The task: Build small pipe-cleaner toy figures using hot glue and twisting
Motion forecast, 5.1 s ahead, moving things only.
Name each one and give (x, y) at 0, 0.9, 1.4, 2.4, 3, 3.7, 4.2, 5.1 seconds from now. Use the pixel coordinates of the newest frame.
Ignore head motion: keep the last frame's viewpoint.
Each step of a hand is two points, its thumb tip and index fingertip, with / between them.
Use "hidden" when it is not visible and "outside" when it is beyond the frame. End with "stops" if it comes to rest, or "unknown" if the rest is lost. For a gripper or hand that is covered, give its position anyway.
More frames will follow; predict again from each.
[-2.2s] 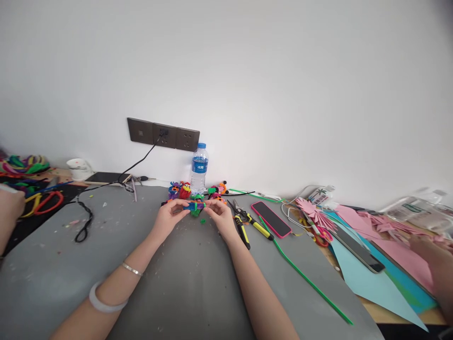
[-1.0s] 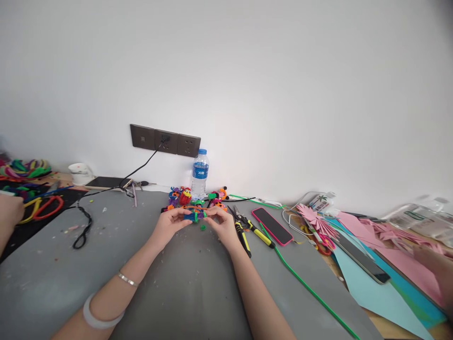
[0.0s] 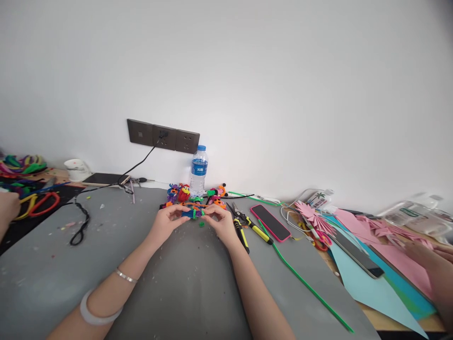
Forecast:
red and yellow pipe-cleaner figure: (184, 193) (184, 193) (184, 193) (184, 193) (184, 193) (184, 193) (184, 193) (174, 178)
left hand: (189, 217)/(189, 212) (189, 218)/(189, 213) (192, 219)/(191, 215) (191, 219)/(190, 215) (191, 219)/(190, 216) (191, 215)/(190, 212) (180, 204)/(181, 202) (177, 184)/(169, 181)

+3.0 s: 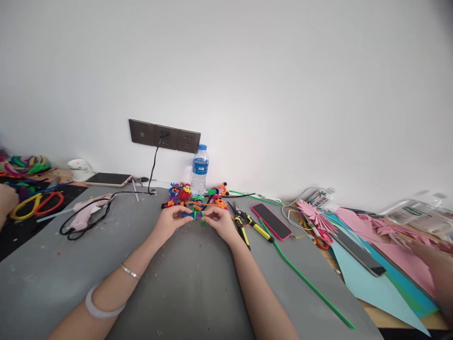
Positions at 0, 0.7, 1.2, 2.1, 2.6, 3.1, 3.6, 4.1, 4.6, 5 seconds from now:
red and yellow pipe-cleaner figure: (185, 193) (185, 193) (185, 193) (176, 178) (169, 173) (168, 172) (163, 174) (165, 177) (174, 180) (174, 179)
left hand: (193, 218)/(191, 214) (192, 214)/(191, 211) (182, 203)/(183, 201) (179, 183)/(171, 180) (174, 183)/(164, 176) (171, 184)/(165, 177) (166, 185)/(158, 179) (167, 187)/(158, 181) (166, 189)/(162, 180) (166, 188)/(166, 184)

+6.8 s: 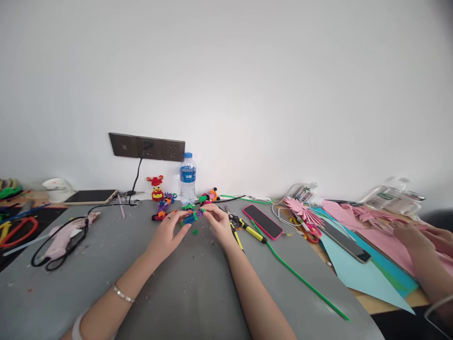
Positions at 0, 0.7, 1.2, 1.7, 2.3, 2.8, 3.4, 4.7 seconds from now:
blue, green and purple pipe-cleaner figure: (193, 216) (189, 219) (188, 220) (187, 220) (187, 221) stops
left hand: (188, 223)/(190, 213) (186, 223)/(185, 218) (186, 224)/(184, 220) (186, 224)/(184, 220) (186, 224)/(184, 221) (186, 225)/(184, 221) (185, 225)/(183, 222) (188, 229)/(186, 232)
right hand: (204, 213)/(201, 212) (201, 215)/(199, 213) (200, 217)/(198, 216) (199, 219)/(198, 218) (199, 219)/(198, 218) (199, 221)/(199, 219) stops

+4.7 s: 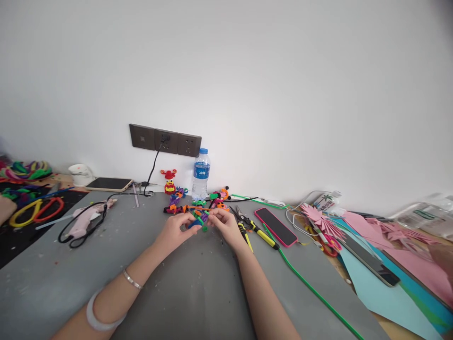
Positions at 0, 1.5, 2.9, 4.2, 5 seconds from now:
blue, green and purple pipe-cleaner figure: (199, 220) (199, 250) (198, 257) (183, 220) (189, 218)
long green pipe cleaner: (311, 288) (311, 288) (311, 288) (312, 289) (308, 273)
left hand: (199, 225)/(195, 227) (201, 232)/(197, 244) (204, 240)/(201, 248) (185, 204)/(186, 226) (192, 210)/(194, 213)
right hand: (210, 215)/(209, 219) (225, 211)/(220, 207) (245, 208)/(240, 201) (264, 223)/(260, 220) (267, 230)/(261, 225)

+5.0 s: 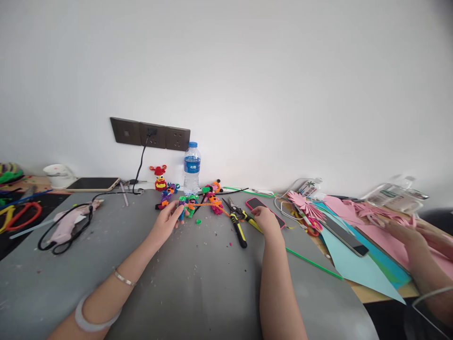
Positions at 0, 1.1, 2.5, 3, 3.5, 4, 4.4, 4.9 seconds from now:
blue, green and purple pipe-cleaner figure: (181, 213) (184, 212) (190, 224) stops
small green pipe-cleaner piece: (198, 222) hidden (197, 212) (193, 216) stops
left hand: (184, 205)/(186, 208) (189, 214)/(190, 210) (191, 221)/(189, 220) (192, 218)/(191, 223) (189, 212)/(188, 216) (193, 215)/(192, 219) stops
right hand: (257, 218)/(252, 214) (201, 225)/(199, 223) (202, 213)/(202, 212) (194, 220)/(196, 221) (194, 218)/(197, 220) (194, 217)/(196, 220) (193, 216)/(196, 216) (194, 215)/(196, 214)

